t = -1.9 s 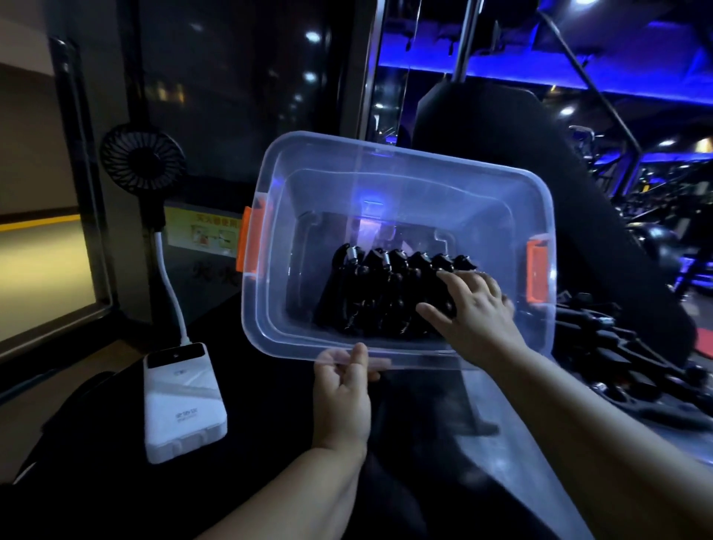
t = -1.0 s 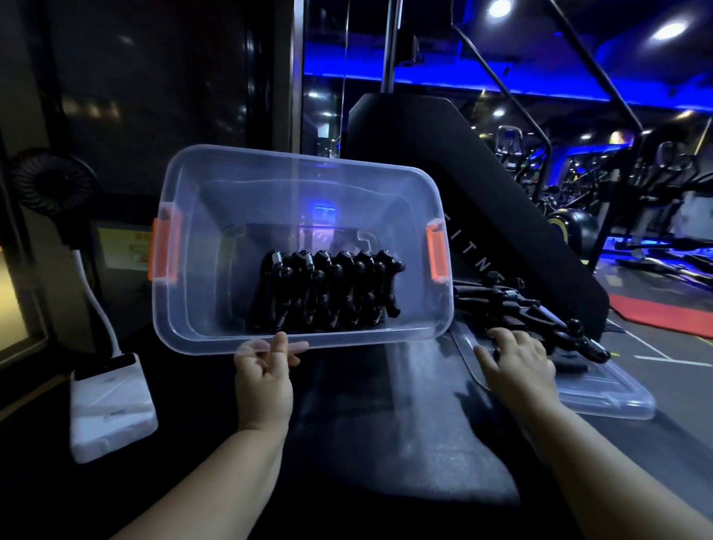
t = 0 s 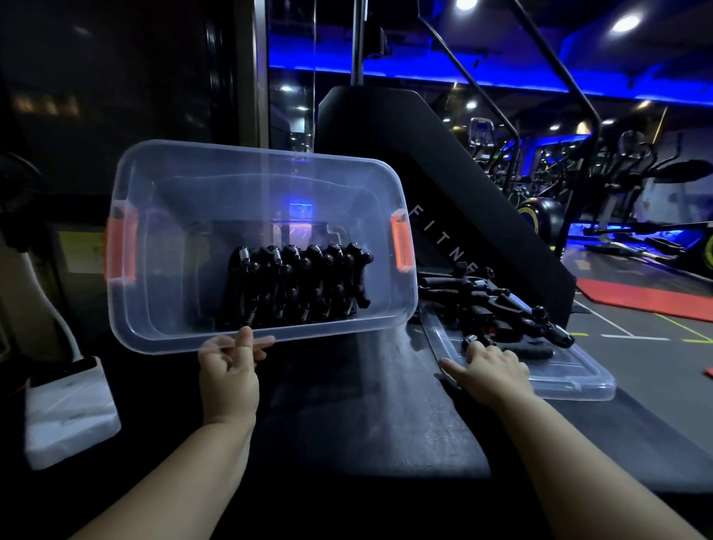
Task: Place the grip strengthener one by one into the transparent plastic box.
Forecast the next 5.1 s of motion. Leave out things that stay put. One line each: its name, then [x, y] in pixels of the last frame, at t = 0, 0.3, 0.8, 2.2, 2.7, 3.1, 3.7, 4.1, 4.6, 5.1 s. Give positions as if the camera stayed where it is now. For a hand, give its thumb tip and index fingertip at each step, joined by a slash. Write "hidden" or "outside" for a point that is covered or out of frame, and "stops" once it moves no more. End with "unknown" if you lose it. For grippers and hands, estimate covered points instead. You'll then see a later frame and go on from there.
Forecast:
transparent plastic lid: [517, 359] [525, 372] [542, 395] [520, 401] stops
black grip strengthener: hidden hidden hidden [465, 320] [465, 320] [461, 317] [460, 322] [455, 336] [430, 355] [398, 351]
right hand: [442, 357]/[469, 355] [444, 368]/[474, 371] [451, 394]/[487, 400] [453, 313]/[470, 302] [458, 305]/[471, 296] [461, 308]/[469, 299] [450, 328]/[461, 308] [443, 349]/[454, 324] [415, 374]/[428, 357] [398, 362]/[412, 380]

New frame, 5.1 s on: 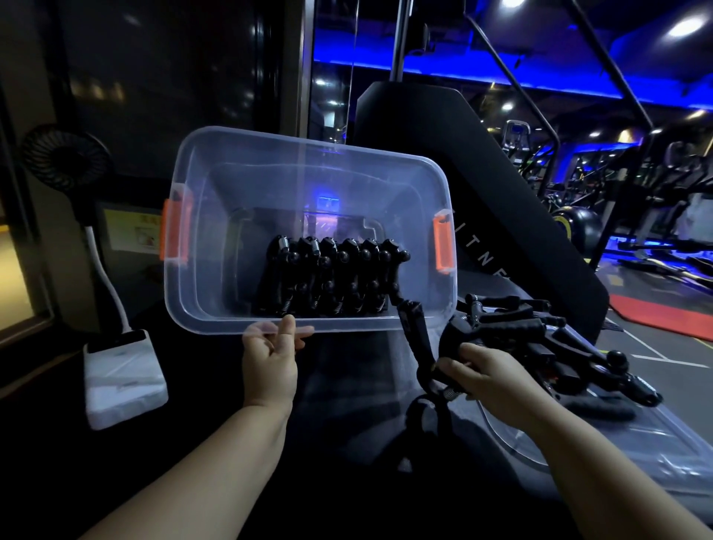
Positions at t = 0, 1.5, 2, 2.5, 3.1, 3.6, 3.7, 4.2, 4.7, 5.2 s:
black grip strengthener: [437, 351] [433, 358] [403, 318] [318, 254] [264, 274] stops
left hand: [286, 314]/[281, 320] [285, 314]/[280, 324] [285, 315]/[281, 325] [286, 317]/[288, 327] [292, 320]/[272, 327] [288, 319]/[271, 322] [287, 320]/[271, 322] [293, 326]/[272, 324] [290, 328]/[276, 334] [289, 321]/[271, 323]
right hand: [436, 362]/[451, 381] [429, 394]/[452, 297] [398, 348]/[403, 268] [299, 289]/[320, 215] [252, 306]/[258, 240] [247, 303]/[262, 267] [247, 302]/[248, 263] [251, 302]/[237, 283] [254, 305]/[243, 287] [242, 293]/[235, 265]

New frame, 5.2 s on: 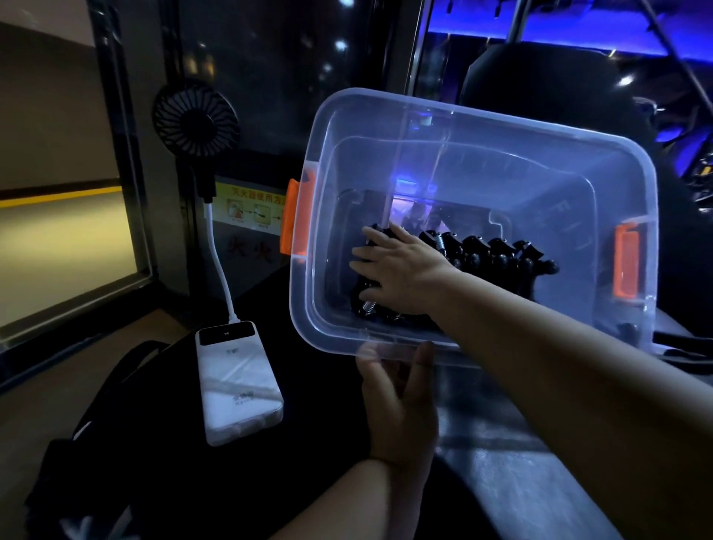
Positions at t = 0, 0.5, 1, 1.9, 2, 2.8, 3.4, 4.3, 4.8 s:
black grip strengthener: [372, 273] [395, 281] stops
black grip strengthener: outside outside outside [682, 390] [682, 391] [661, 420] [634, 446] [665, 436] [620, 420]
right hand: [356, 293]/[346, 257] [490, 321]/[479, 309] [642, 387]/[631, 344] [617, 374]/[630, 357] [614, 378]/[632, 361] [592, 439]/[604, 391] [583, 469]/[576, 382] [609, 432]/[673, 358] [620, 369]/[636, 356]

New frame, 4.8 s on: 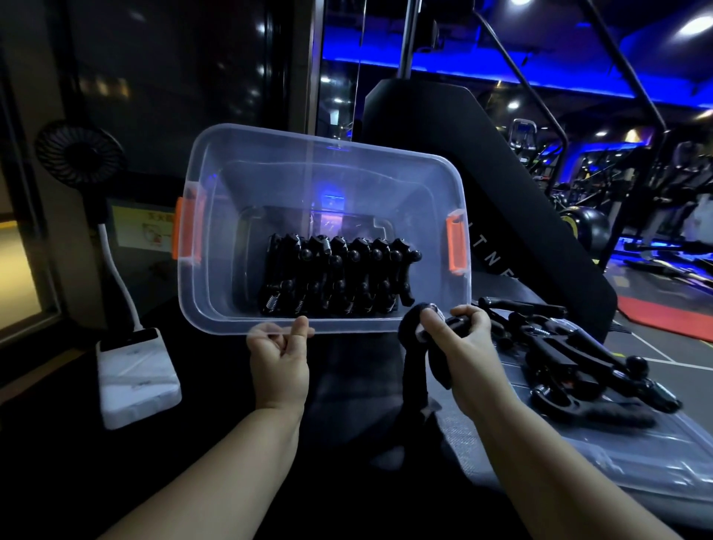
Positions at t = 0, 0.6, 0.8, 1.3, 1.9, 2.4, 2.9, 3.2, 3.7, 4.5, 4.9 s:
black grip strengthener: [429, 351] [432, 355] [433, 355] [422, 357] [349, 240] [275, 268] [261, 273] stops
right hand: [416, 312]/[445, 308] [422, 325]/[422, 316] [435, 333]/[429, 273] [434, 358]/[387, 298] [347, 246]/[361, 175] [272, 269]/[281, 214] [256, 280]/[263, 224] [253, 282]/[258, 236] [242, 281]/[250, 225] [386, 316]/[400, 290] [470, 338]/[477, 312]

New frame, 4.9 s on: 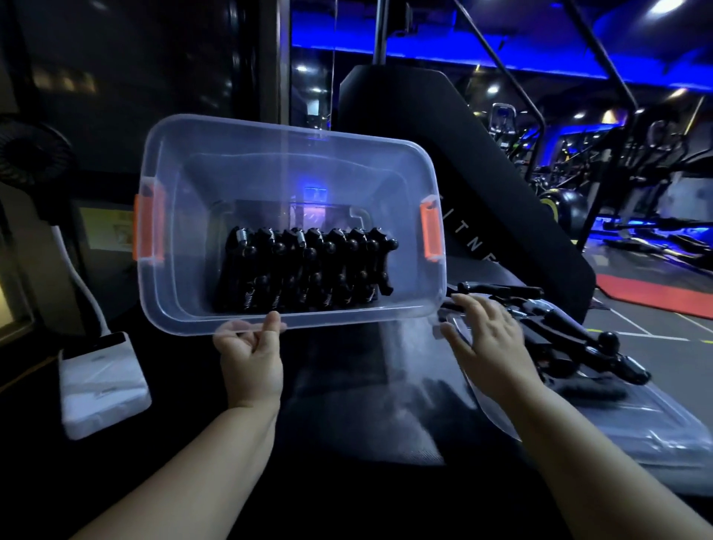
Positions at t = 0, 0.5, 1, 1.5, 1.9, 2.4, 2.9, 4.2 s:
black grip strengthener: [546, 351] [546, 351] [532, 346] [498, 349] [497, 352] [493, 341] [455, 360] [399, 318]
right hand: [444, 324]/[453, 297] [515, 339]/[515, 326] [508, 333]/[511, 322] [460, 364]/[493, 344] [459, 374]/[490, 343] [478, 339]/[497, 342] [456, 340]/[479, 304] [406, 307]/[396, 280]

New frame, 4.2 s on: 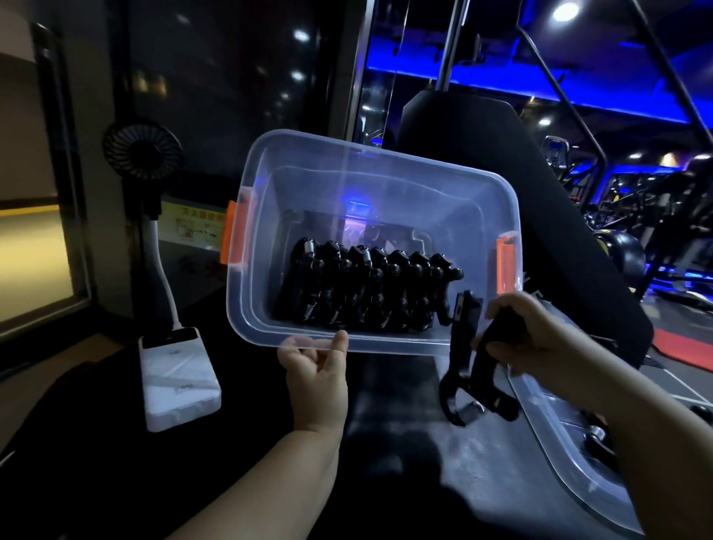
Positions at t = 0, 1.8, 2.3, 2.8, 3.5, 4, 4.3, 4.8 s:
black grip strengthener: [479, 359] [281, 279] [283, 282] [289, 279] stops
right hand: [487, 347]/[485, 319] [260, 310]/[272, 268] [267, 315]/[274, 273] [281, 276]/[276, 241] [441, 338]/[433, 331] [554, 395]/[565, 376] [571, 413]/[577, 409] [569, 413]/[571, 421]

